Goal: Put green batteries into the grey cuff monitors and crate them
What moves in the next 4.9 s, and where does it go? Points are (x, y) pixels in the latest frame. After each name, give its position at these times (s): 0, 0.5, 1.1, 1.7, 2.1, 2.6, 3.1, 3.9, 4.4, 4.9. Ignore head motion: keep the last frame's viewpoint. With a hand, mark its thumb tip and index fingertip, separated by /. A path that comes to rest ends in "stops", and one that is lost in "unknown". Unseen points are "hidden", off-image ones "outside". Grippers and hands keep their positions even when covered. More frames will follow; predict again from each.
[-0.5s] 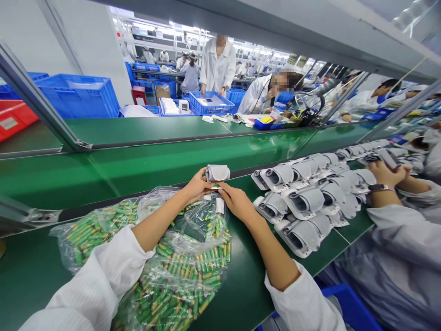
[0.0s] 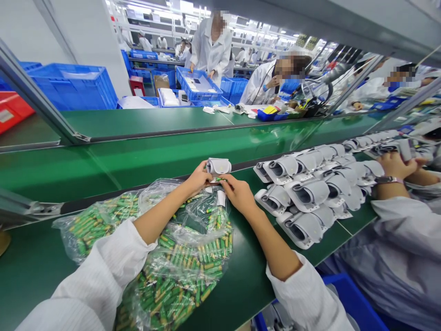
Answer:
grey cuff monitor: (218, 168) (219, 166) (218, 166) (219, 167) (220, 168) (217, 165) (215, 163) (216, 167) (212, 169) (208, 164)
left hand: (213, 181)/(214, 163) (213, 180)/(213, 163) (219, 177)/(215, 162) (217, 177)/(214, 162) (215, 181)/(215, 162) (219, 174)/(216, 157) (216, 172)/(212, 158) (219, 179)/(213, 161) (220, 179)/(210, 163) (215, 175)/(205, 160)

